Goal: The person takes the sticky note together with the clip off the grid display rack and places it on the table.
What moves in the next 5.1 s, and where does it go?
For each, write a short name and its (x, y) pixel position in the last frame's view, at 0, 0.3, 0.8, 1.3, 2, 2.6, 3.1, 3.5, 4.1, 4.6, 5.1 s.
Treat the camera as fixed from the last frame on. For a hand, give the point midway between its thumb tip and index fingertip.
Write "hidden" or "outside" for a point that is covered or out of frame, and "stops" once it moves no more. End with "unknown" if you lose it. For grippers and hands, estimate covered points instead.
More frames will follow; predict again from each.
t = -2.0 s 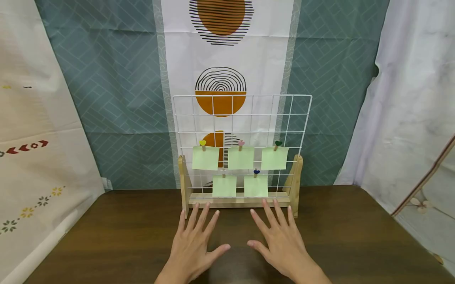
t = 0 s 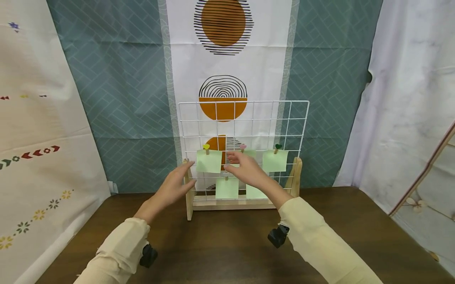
light green sticky note: (209, 162) (209, 162) (208, 162) (208, 162) (208, 161) (209, 161) (208, 161) (206, 163) (211, 177) (205, 187) (197, 200)
yellow heart wooden clip: (207, 148) (207, 148) (207, 148) (206, 148) (206, 149) (206, 147) (217, 145) (222, 154) (238, 164) (250, 178) (265, 193)
left hand: (192, 171) (194, 166) (195, 157) (195, 156) (195, 156) (195, 156) (194, 156) (192, 159) (196, 173) (191, 183) (183, 197)
right hand: (223, 160) (215, 152) (205, 143) (203, 144) (202, 147) (203, 144) (214, 143) (218, 152) (233, 163) (246, 176) (262, 192)

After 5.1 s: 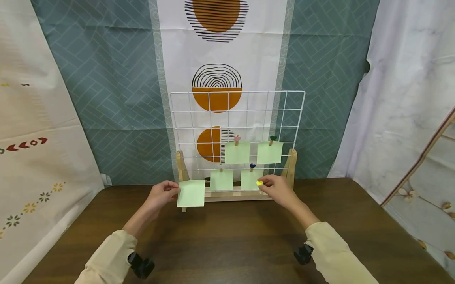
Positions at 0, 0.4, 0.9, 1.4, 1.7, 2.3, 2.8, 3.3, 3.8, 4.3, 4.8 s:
light green sticky note: (191, 193) (191, 207) (183, 218) (178, 224) (176, 224) (174, 227) (174, 229) (174, 231) (175, 234) stops
yellow heart wooden clip: (259, 185) (272, 193) (284, 201) (294, 206) (297, 213) stops
left hand: (177, 189) (174, 202) (166, 212) (160, 217) (158, 218) (158, 221) (159, 221) (159, 221) (169, 212) (188, 198) (202, 187)
right hand: (257, 184) (268, 191) (281, 200) (292, 206) (295, 212) (295, 213) (297, 210) (294, 199) (287, 190) (276, 179) (267, 168)

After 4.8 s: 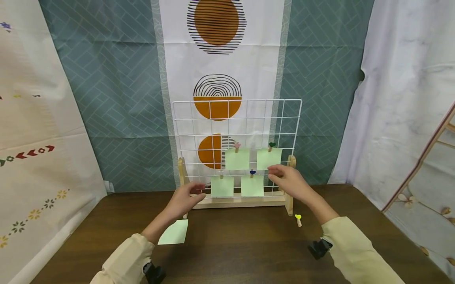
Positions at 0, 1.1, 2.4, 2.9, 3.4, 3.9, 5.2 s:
left hand: (203, 192) (221, 171) (224, 157) stops
right hand: (266, 173) (245, 155) (234, 142) stops

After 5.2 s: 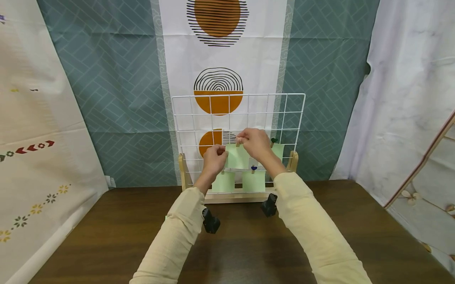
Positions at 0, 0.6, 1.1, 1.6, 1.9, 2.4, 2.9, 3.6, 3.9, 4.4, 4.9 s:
light green sticky note: (237, 156) (233, 161) (232, 161) (231, 162) (230, 167) (228, 176) (224, 186) (214, 203) (209, 210) (203, 220) (202, 222)
pink heart wooden clip: (238, 142) (241, 143) (245, 145) (247, 152) (248, 157) (253, 165) (259, 176) (273, 185) (279, 188) (292, 196) (303, 206)
left hand: (225, 151) (221, 156) (219, 155) (216, 157) (216, 161) (214, 169) (210, 181) (200, 198) (196, 204) (190, 213) (188, 217)
right hand: (235, 139) (237, 140) (241, 142) (242, 150) (244, 154) (249, 163) (255, 174) (271, 183) (276, 187) (289, 194) (300, 205)

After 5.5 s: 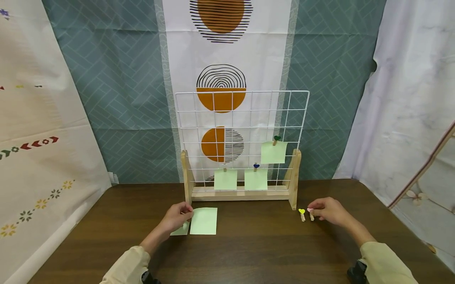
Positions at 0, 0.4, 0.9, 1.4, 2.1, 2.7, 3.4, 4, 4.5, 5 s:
light green sticky note: (204, 221) (205, 221) (205, 221) (204, 222) (209, 230) stops
left hand: (190, 215) (192, 214) (190, 214) (190, 215) (188, 210) (199, 195) (217, 182) (239, 166) (253, 153) (258, 151)
right hand: (308, 212) (307, 214) (306, 213) (309, 208) (311, 204) (308, 181) (299, 158) (288, 145) (280, 138) (277, 136)

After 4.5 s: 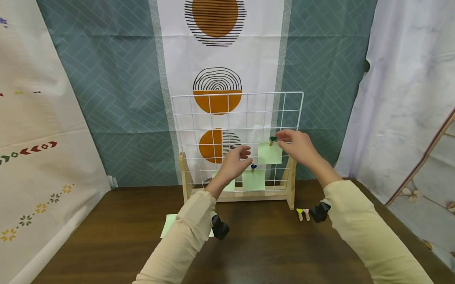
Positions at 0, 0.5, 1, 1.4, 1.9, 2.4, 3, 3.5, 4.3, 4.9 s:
light green sticky note: (270, 153) (270, 153) (269, 153) (270, 154) (271, 155) (271, 154) (270, 155) (269, 155) (265, 158) (263, 165)
left hand: (249, 154) (254, 152) (257, 150) (256, 153) (258, 153) (258, 152) (258, 152) (257, 152) (253, 156) (250, 166)
right hand: (276, 138) (273, 137) (271, 136) (269, 136) (270, 136) (268, 137) stops

